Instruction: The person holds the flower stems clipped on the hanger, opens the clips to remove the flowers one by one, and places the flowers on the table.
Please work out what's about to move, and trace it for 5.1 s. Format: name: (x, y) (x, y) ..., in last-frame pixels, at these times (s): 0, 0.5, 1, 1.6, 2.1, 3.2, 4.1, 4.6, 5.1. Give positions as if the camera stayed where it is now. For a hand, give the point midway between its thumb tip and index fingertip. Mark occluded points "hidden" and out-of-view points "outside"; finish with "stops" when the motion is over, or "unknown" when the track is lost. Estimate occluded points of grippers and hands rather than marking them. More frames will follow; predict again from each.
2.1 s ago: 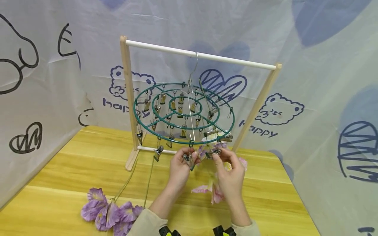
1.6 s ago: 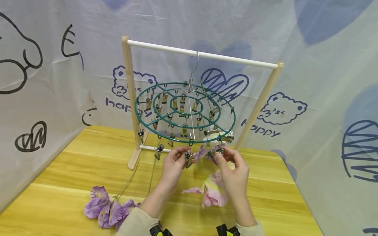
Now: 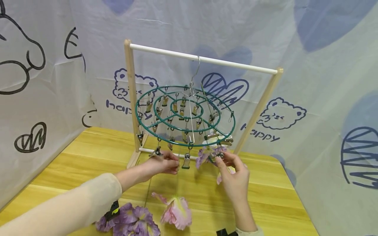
pink artificial flower: (176, 209) (166, 210) (165, 211) (164, 212) (151, 196) stops
pink artificial flower: (223, 174) (223, 174) (223, 174) (223, 174) (223, 174) (223, 174) (223, 174) (226, 179) (229, 181)
left hand: (178, 160) (172, 165) (171, 170) (169, 174) (170, 175) (188, 159) (210, 146) (217, 146) (219, 148)
right hand: (216, 154) (215, 155) (215, 155) (215, 155) (215, 155) (226, 154) (236, 140) (227, 142) (225, 143)

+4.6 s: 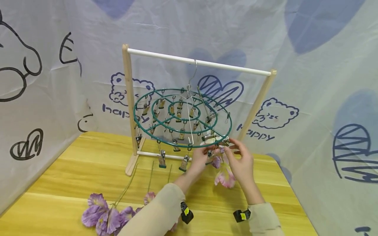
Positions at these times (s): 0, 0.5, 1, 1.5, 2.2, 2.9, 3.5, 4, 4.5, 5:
pink artificial flower: (225, 178) (227, 179) (227, 183) (226, 183) (226, 183) (227, 185) (226, 185) (224, 185) (224, 188) (223, 194)
left hand: (214, 146) (217, 149) (217, 150) (216, 151) (216, 151) (216, 151) (215, 151) (214, 151) (212, 155) (211, 161)

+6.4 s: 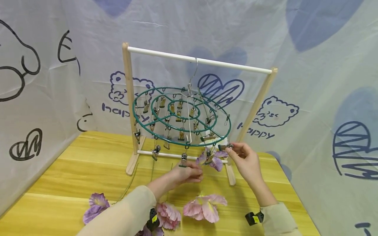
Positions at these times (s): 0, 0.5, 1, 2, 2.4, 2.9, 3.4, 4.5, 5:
pink artificial flower: (204, 205) (196, 212) (196, 215) stops
purple artificial flower: (213, 159) (213, 159) (213, 159) (213, 159) (213, 159) (213, 159) (213, 159) (218, 165) (221, 170)
left hand: (201, 170) (195, 177) (192, 185) (192, 185) (195, 165) (197, 140) (201, 133) stops
right hand: (225, 146) (225, 146) (226, 146) (228, 146) (228, 145) (219, 145) (217, 142) (215, 132) (216, 136)

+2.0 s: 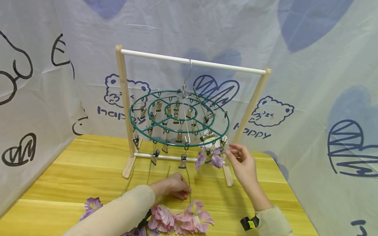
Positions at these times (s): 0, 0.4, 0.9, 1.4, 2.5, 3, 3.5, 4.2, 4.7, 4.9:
purple artificial flower: (210, 157) (210, 157) (210, 157) (210, 157) (210, 167) (213, 172) (214, 175) (213, 175) (211, 177) (210, 177)
left hand: (190, 187) (192, 166) (194, 141) (197, 134) (200, 134) (197, 133) stops
right hand: (224, 147) (224, 146) (216, 146) (213, 143) (212, 133) (212, 137) stops

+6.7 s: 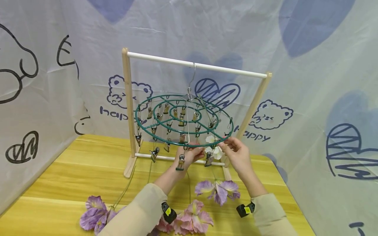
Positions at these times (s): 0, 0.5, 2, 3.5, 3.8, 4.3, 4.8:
purple artificial flower: (218, 188) (221, 195) (220, 218) (223, 221) stops
left hand: (202, 145) (204, 150) (207, 178) (207, 143) (206, 137) (199, 132) (198, 130)
right hand: (217, 140) (220, 141) (221, 146) (211, 148) (210, 148) (212, 148) (215, 148)

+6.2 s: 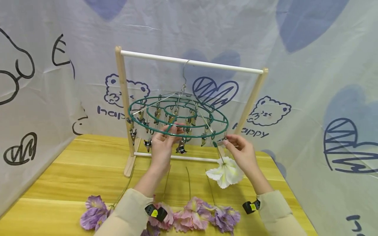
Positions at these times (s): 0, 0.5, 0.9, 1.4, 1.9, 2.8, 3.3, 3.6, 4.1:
white artificial flower: (225, 170) (217, 186) (217, 194) (227, 202) (229, 206) (229, 200) (231, 197) (230, 197) (235, 203)
left hand: (177, 124) (169, 128) (186, 148) (199, 148) (204, 145) (206, 146) (206, 145) (206, 146) (211, 147)
right hand: (221, 138) (216, 147) (215, 151) (217, 155) (219, 157) (220, 157) (221, 156) (223, 154) (227, 152)

